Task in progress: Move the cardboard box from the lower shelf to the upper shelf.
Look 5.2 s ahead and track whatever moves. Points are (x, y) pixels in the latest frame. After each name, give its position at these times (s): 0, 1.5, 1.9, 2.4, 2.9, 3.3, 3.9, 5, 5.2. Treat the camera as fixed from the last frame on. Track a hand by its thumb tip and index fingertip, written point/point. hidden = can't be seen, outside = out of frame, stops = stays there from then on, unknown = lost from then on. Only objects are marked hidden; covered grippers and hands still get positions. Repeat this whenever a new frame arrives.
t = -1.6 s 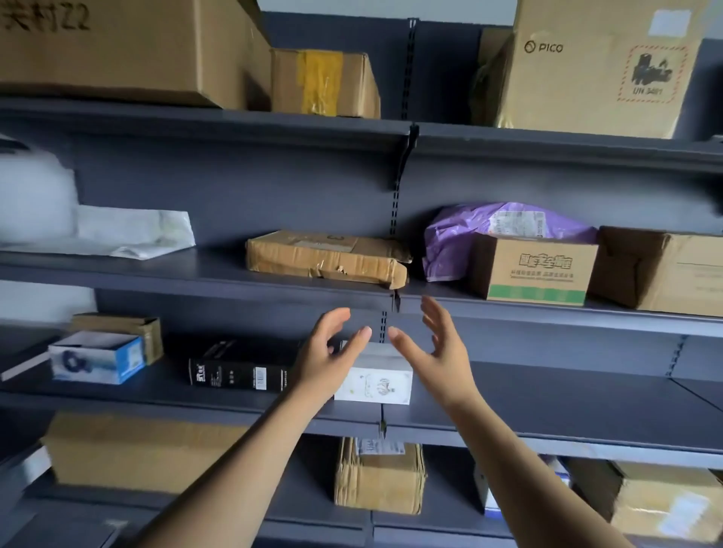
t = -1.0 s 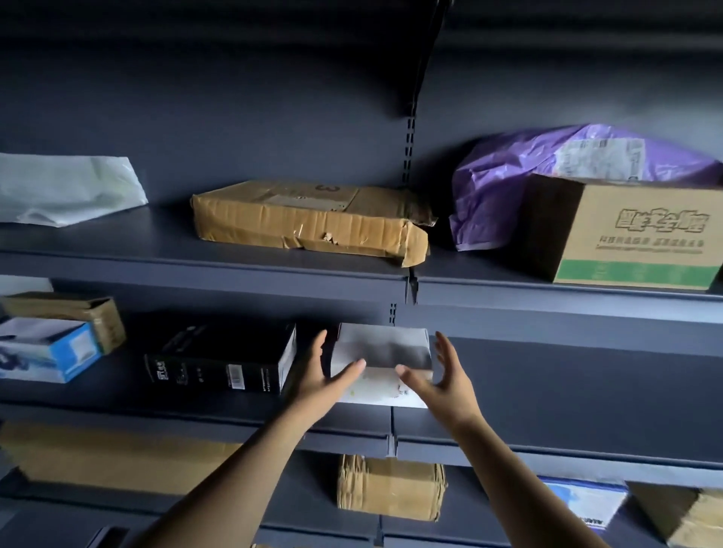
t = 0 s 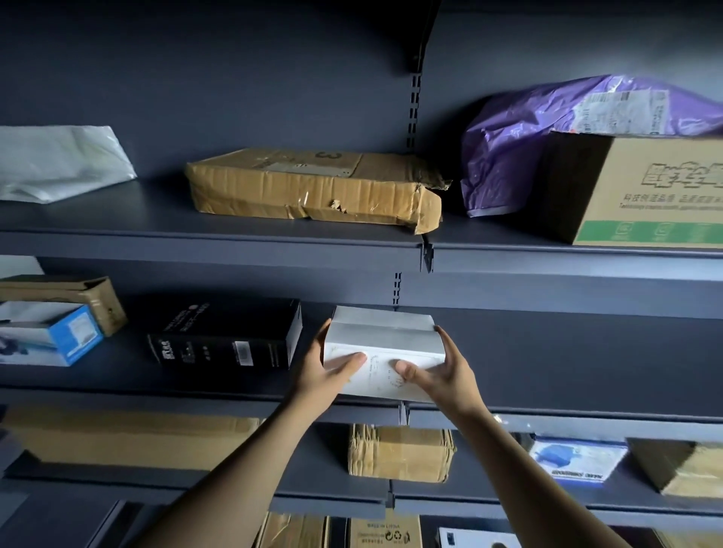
small white printed box: (383, 353) (362, 131) (364, 140) (363, 144) (369, 143) stops
long black box with barcode: (226, 336) (226, 336) (226, 336) (226, 336) (226, 336) (226, 336) (226, 336) (200, 345) (154, 361)
left hand: (363, 357)/(334, 321) (306, 115)/(288, 73) (320, 121)/(304, 87) (316, 128)/(290, 91) (264, 145)/(251, 108) (95, 242)/(98, 210) (144, 339)/(131, 314) (145, 349)/(121, 321) (73, 370)/(51, 335)
right hand: (394, 364)/(430, 325) (386, 97)/(419, 82) (381, 121)/(416, 108) (386, 125)/(434, 103) (336, 121)/(387, 94) (89, 251)/(153, 209) (184, 344)/(243, 306) (183, 358)/(250, 334) (98, 390)/(196, 350)

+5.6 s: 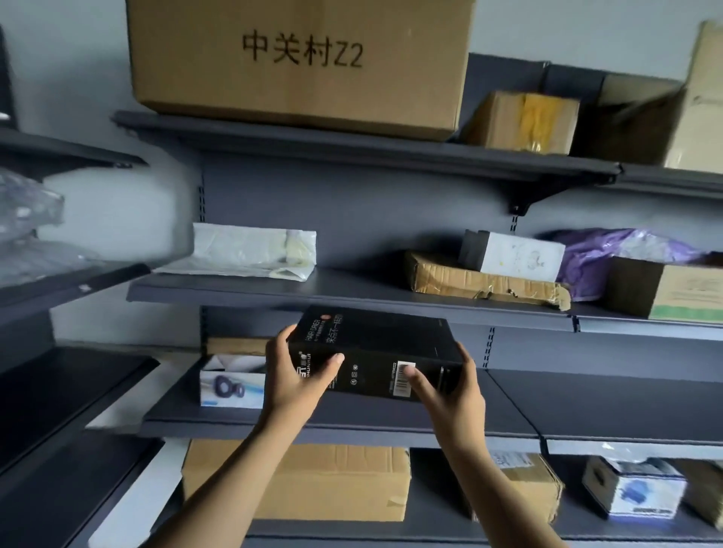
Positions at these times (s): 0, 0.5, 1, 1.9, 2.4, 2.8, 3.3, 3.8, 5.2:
long black box with barcode: (375, 354) (391, 259) (387, 255) (398, 254) (408, 254) stops
blue-and-white open box paired with small brown box: (234, 375) (234, 375) (234, 375) (234, 375) (234, 375) (234, 375) (234, 375) (247, 365) (198, 265)
left hand: (337, 359)/(302, 328) (355, 263)/(321, 243) (366, 260)/(344, 253) (333, 268)/(323, 255) (203, 325)/(206, 315) (210, 366)/(200, 353) (230, 379)/(203, 342) (235, 374)/(224, 338) (169, 273)/(163, 237)
right hand: (409, 371)/(446, 341) (424, 254)/(455, 227) (423, 240)/(443, 220) (383, 261)/(410, 241) (231, 321)/(268, 297) (229, 379)/(249, 355) (243, 382)/(272, 349) (249, 372)/(276, 342) (198, 269)/(236, 248)

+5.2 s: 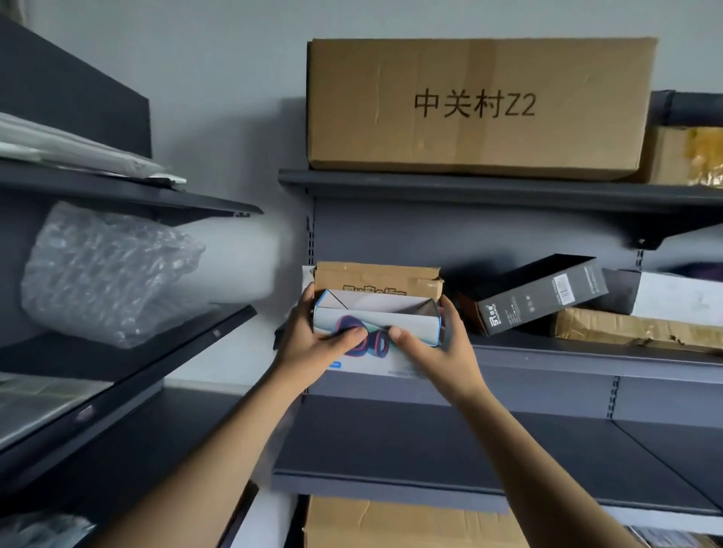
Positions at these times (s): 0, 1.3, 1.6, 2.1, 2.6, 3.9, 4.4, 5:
blue-and-white open box paired with small brown box: (377, 320) (363, 292) (363, 296) (363, 296) hidden hidden hidden hidden
left hand: (358, 330)/(341, 291) (346, 295)/(315, 280) (354, 320)/(334, 303) (577, 355)/(549, 321) outside outside unknown
right hand: (392, 326)/(413, 301) (381, 302)/(409, 286) (386, 319)/(417, 297) (590, 371)/(604, 338) outside outside unknown

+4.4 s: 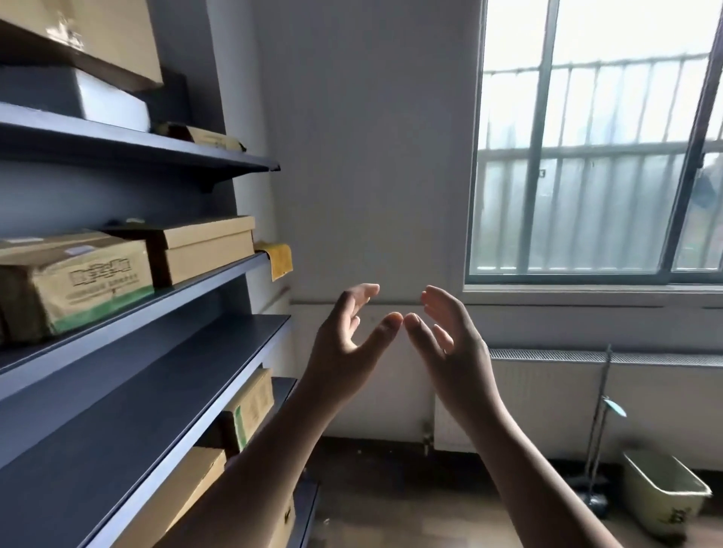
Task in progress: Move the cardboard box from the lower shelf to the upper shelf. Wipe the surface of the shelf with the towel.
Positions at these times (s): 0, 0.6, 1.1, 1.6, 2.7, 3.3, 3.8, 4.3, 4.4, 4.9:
yellow-orange towel: (277, 258) (277, 258) (277, 258) (277, 258) (283, 262) (292, 313) (270, 328) (269, 332) (269, 332) (257, 331)
left hand: (400, 315)/(381, 285) (383, 257)/(377, 247) (363, 230)/(359, 225) (324, 224)/(313, 222) (280, 249)/(270, 242) (284, 302)/(278, 291) (258, 318)/(251, 307) (269, 320)/(256, 314) (269, 320)/(255, 315) (256, 318)/(243, 315)
right hand: (410, 320)/(424, 285) (390, 260)/(397, 249) (372, 230)/(375, 224) (328, 220)/(324, 215) (291, 244)/(280, 243) (297, 297)/(286, 294) (271, 306)/(261, 304) (274, 321)/(261, 318) (273, 319)/(259, 318) (260, 318)/(247, 314)

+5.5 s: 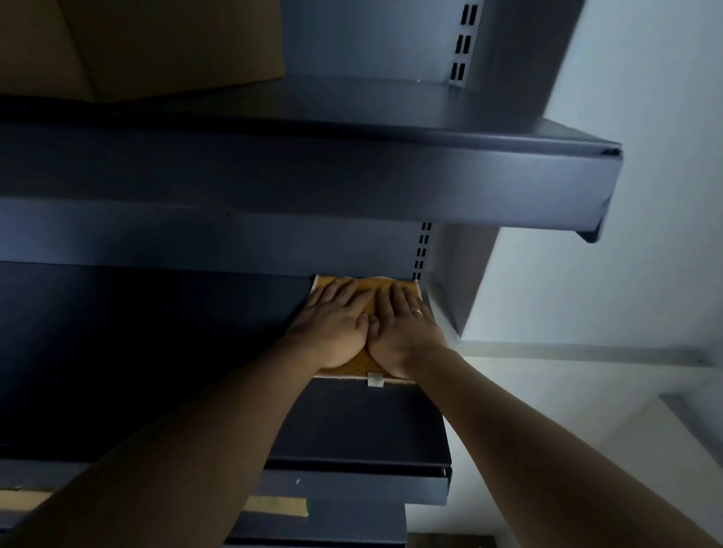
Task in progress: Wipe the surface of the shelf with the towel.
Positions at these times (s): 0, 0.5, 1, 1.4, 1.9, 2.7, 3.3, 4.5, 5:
yellow-orange towel: (367, 329) (341, 323) (305, 339) (267, 419) (177, 421) (240, 322) (237, 318) (114, 390) (43, 408)
left hand: (366, 308)/(371, 281) (341, 302)/(348, 276) (310, 319)/(313, 289) (281, 382)/(285, 335) (198, 385)/(212, 338) (251, 303)/(259, 274) (248, 299)/(254, 271) (146, 359)/(163, 316) (82, 369)/(107, 324)
right hand: (370, 314)/(384, 284) (345, 307)/(363, 280) (314, 326)/(330, 294) (286, 392)/(310, 346) (201, 395)/(242, 348) (250, 307)/(276, 280) (249, 303)/(274, 277) (143, 367)/(189, 326) (86, 379)/(139, 334)

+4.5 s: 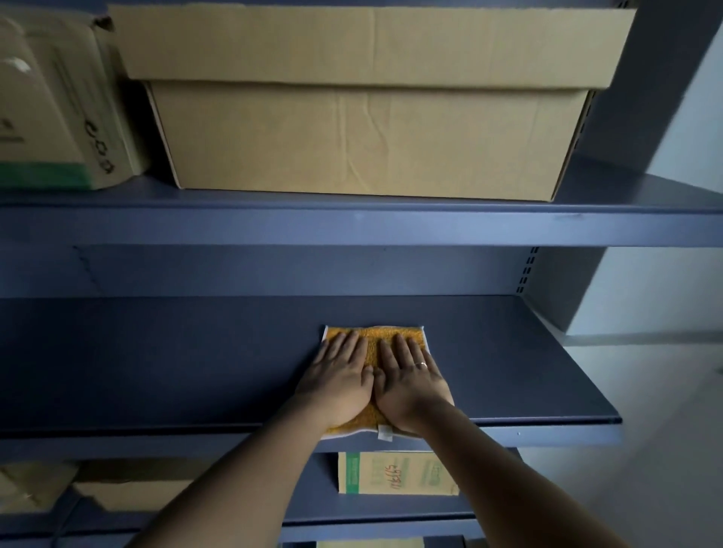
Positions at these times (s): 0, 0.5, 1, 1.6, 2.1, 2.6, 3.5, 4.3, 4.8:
yellow-orange towel: (373, 380) (336, 393) (336, 361) (335, 330) (311, 327) (295, 361) (252, 380) (270, 330) (256, 330)
left hand: (371, 360)/(362, 329) (332, 369)/(328, 336) (331, 341)/(328, 314) (329, 313)/(327, 293) (303, 312)/(304, 292) (289, 345)/(289, 318) (244, 360)/(249, 329) (262, 314)/(267, 293) (247, 312)/(252, 292)
right hand: (374, 365)/(385, 335) (336, 376)/(352, 343) (334, 347)/(348, 320) (334, 317)/(344, 296) (307, 316)/(322, 296) (295, 349)/(311, 321) (249, 366)/(272, 335) (266, 318)/(284, 297) (251, 318)/(272, 297)

